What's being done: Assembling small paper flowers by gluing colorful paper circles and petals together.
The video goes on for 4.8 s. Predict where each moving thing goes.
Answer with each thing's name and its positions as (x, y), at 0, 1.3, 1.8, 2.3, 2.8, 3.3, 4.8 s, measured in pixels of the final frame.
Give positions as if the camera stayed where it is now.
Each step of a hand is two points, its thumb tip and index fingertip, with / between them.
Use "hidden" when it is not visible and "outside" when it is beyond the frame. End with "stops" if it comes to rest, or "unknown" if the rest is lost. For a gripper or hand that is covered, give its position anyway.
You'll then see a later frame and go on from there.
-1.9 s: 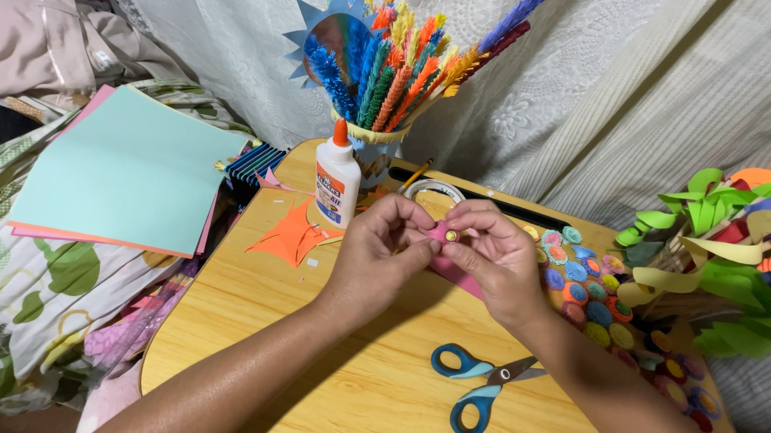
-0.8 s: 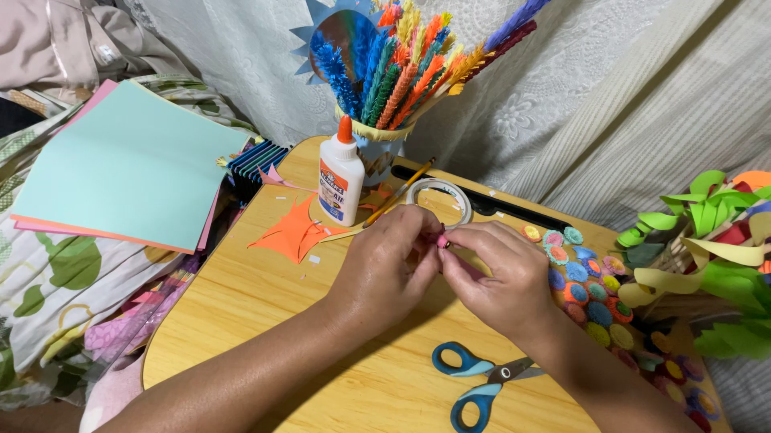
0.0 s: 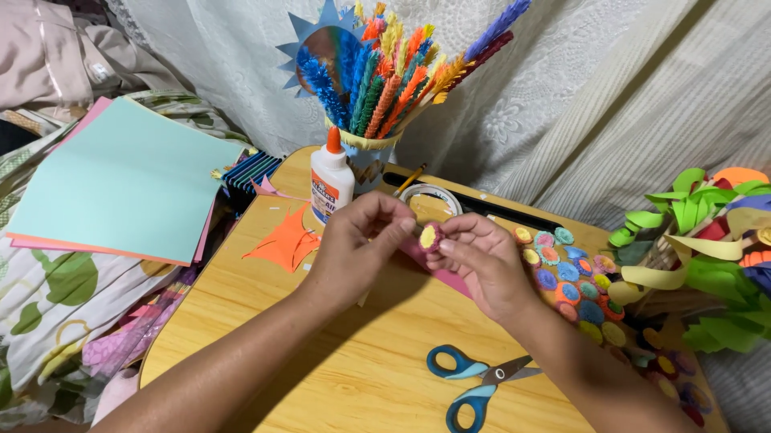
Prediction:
left hand: (420, 220)/(420, 225) (425, 238)/(426, 239) (390, 232)/(404, 239) (430, 253)/(427, 236) (426, 245)/(424, 228) (421, 241)/(421, 222) (421, 244)/(419, 224)
right hand: (443, 245)/(441, 229) (433, 253)/(431, 243) (440, 246)/(437, 234) (434, 252)/(430, 240) (436, 240)/(436, 232) (444, 250)/(441, 229) (445, 249)/(449, 238)

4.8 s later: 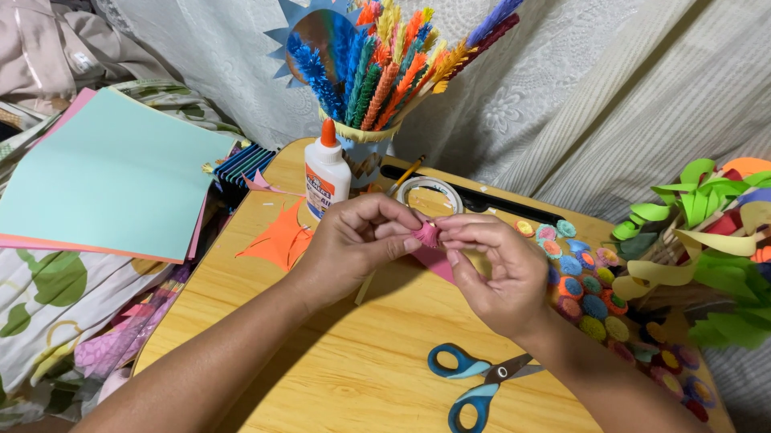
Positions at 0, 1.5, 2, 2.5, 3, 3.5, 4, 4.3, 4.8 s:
left hand: (421, 243)/(418, 222) (429, 246)/(429, 229) (421, 243)/(424, 233) (425, 246)/(428, 242) (432, 259)/(430, 237) (424, 254)/(424, 240) (418, 246)/(422, 246) (425, 254)/(421, 236) (425, 251)/(421, 246)
right hand: (447, 249)/(450, 237) (429, 252)/(431, 239) (431, 254)/(433, 237) (435, 251)/(437, 238) (430, 246)/(432, 228) (432, 249)/(428, 233) (419, 262)/(434, 231) (427, 257)/(437, 232) (429, 256)/(437, 247)

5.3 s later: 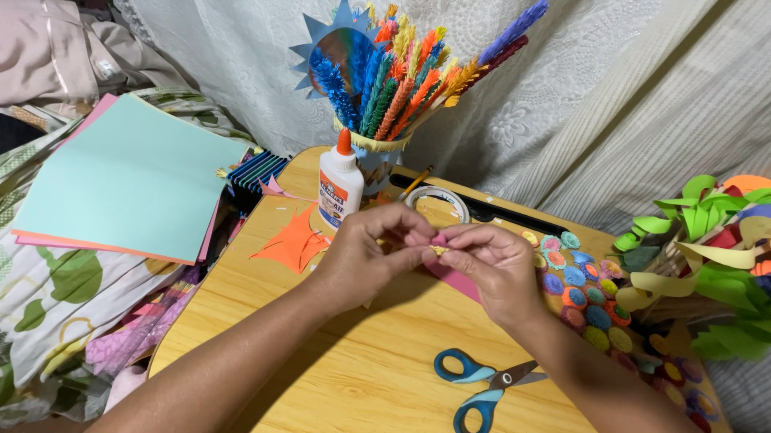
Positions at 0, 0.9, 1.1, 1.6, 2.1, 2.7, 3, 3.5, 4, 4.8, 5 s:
left hand: (434, 256)/(434, 242) (434, 254)/(425, 249) (438, 255)/(430, 243) (434, 255)/(428, 248) (432, 253)/(424, 255) stops
right hand: (443, 252)/(451, 245) (436, 265)/(441, 250) (438, 261)/(447, 231) (435, 263)/(442, 237) (441, 263)/(442, 246) (430, 265)/(440, 235) (435, 266)/(438, 246) (436, 267)/(442, 240) (443, 260)/(442, 245) (437, 260)/(442, 227) (437, 258)/(437, 237)

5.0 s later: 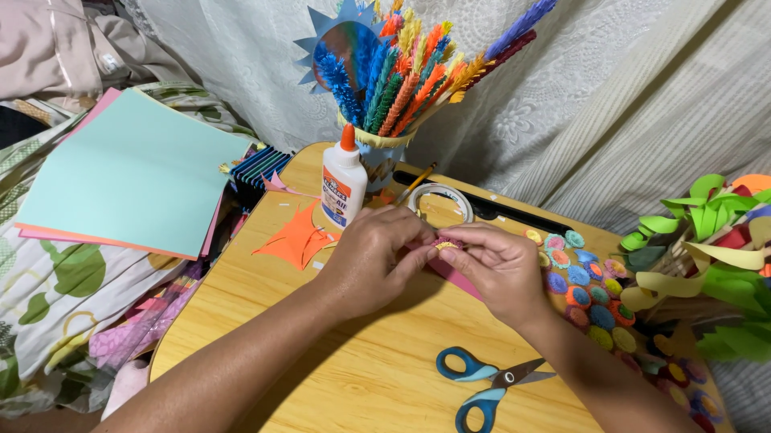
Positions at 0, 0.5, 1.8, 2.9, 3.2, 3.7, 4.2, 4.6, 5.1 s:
small pink paper flower with yellow center: (445, 245) (439, 246) (437, 250) (433, 248) (431, 242) (427, 240) (429, 241) (434, 236) (440, 243)
left hand: (437, 253)/(429, 250) (425, 250)/(421, 251) (424, 259)/(422, 257) (430, 259)/(431, 235) (435, 256)/(432, 239) (434, 255)/(430, 237) (427, 254)/(428, 239) (431, 251)/(429, 235) (433, 255)/(427, 246)
right hand: (441, 254)/(441, 233) (457, 232)/(436, 223) (432, 260)/(431, 239) (437, 251)/(438, 232) (444, 249)/(444, 235) (442, 249)/(446, 236) (429, 261)/(433, 236) (442, 247)/(441, 227) (436, 256)/(440, 229)

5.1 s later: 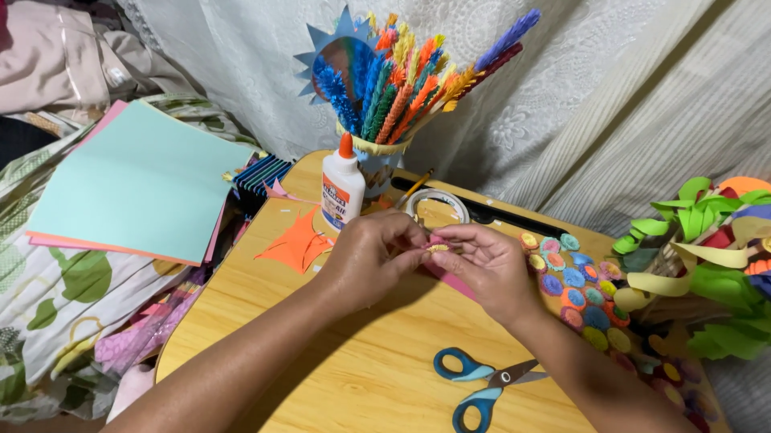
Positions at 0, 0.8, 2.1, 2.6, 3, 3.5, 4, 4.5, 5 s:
right hand: (432, 258)/(436, 233) (432, 258)/(442, 227) (438, 257)/(443, 235) (433, 262)/(436, 232) (433, 263)/(444, 214) (428, 262)/(443, 222) (437, 259)/(447, 242) (432, 255)/(441, 236) (436, 256)/(437, 235)

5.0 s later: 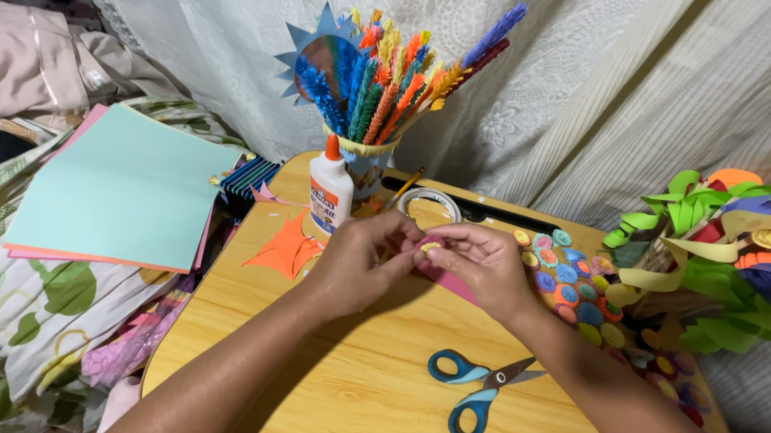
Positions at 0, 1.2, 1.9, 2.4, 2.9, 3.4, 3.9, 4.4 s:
small pink paper flower with yellow center: (430, 247) (432, 249) (427, 250) (418, 251) (420, 255) (472, 257) (507, 240) (501, 237)
left hand: (420, 259)/(418, 249) (416, 253)/(418, 247) (426, 248)/(426, 245) (418, 249)/(417, 245) (417, 245)/(416, 253) (470, 247)/(465, 256) (496, 233)/(502, 233) (486, 221)/(493, 227)
right hand: (427, 256)/(427, 235) (432, 251)/(433, 230) (430, 247)/(432, 233) (421, 254)/(424, 224) (454, 337)/(444, 317) (477, 378)/(478, 306) (473, 376)/(473, 311) (474, 376)/(472, 313)

